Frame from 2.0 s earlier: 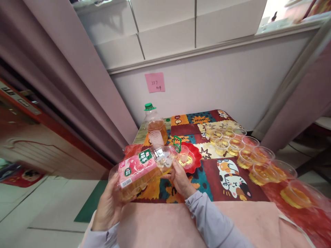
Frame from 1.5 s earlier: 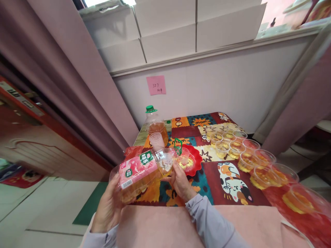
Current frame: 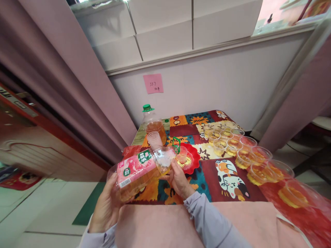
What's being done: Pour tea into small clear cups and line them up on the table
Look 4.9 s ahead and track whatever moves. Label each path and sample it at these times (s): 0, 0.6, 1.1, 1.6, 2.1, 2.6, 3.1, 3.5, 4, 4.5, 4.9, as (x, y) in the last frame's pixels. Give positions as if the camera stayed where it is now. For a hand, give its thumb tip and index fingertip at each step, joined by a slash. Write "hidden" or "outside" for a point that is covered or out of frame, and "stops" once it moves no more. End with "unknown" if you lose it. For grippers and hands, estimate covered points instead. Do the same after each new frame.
left hand: (121, 172)/(125, 167) (123, 173)/(127, 167) (122, 173)/(125, 166) (122, 174)/(127, 167) (121, 173)/(126, 167) (121, 173)/(126, 166) (122, 173)/(126, 166) (122, 172)/(126, 166) (121, 172)/(125, 165) (123, 176)/(128, 168) (134, 190)/(119, 177)
right hand: (171, 159)/(165, 158) (171, 158)/(165, 158) (171, 158)/(165, 158) (171, 158)/(165, 158) (171, 159)/(165, 158) (171, 159)/(165, 158) (171, 158)/(165, 158) (172, 158)/(165, 157) (172, 158)/(166, 157) (170, 160)/(169, 151) (154, 169)/(161, 153)

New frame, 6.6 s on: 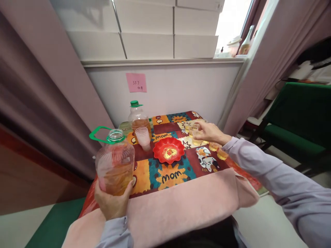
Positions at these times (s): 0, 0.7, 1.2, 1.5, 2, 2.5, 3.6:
large tea bottle with pink label: (115, 165) (117, 165) (118, 166) (119, 167) (120, 167) (121, 167) (133, 165)
small clear plastic cup: (196, 136) (204, 144) stops
small clear plastic cup: hidden hidden hidden (141, 136) (142, 136) (165, 142) (170, 148)
left hand: (134, 178)/(106, 175) (135, 178)/(105, 175) (132, 180)/(98, 178) (130, 181)/(97, 181) (130, 183)/(97, 182) (132, 181)/(99, 179) (139, 181)/(109, 176)
right hand: (195, 137)/(194, 124) (202, 143)/(203, 133) (186, 133)/(187, 130) (147, 137)/(144, 135) (145, 136)/(145, 138) (167, 142)/(168, 143) (152, 165)/(153, 146)

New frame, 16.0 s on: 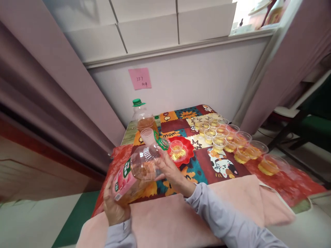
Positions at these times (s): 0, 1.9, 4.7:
large tea bottle with pink label: (138, 171) (129, 173) (131, 174)
small clear plastic cup: (176, 149) (193, 143) (208, 137)
left hand: (112, 187)/(114, 175) (107, 189)/(111, 180) (103, 192)/(107, 180)
right hand: (154, 159)/(154, 149) (190, 146)/(190, 127) (181, 149)/(180, 152)

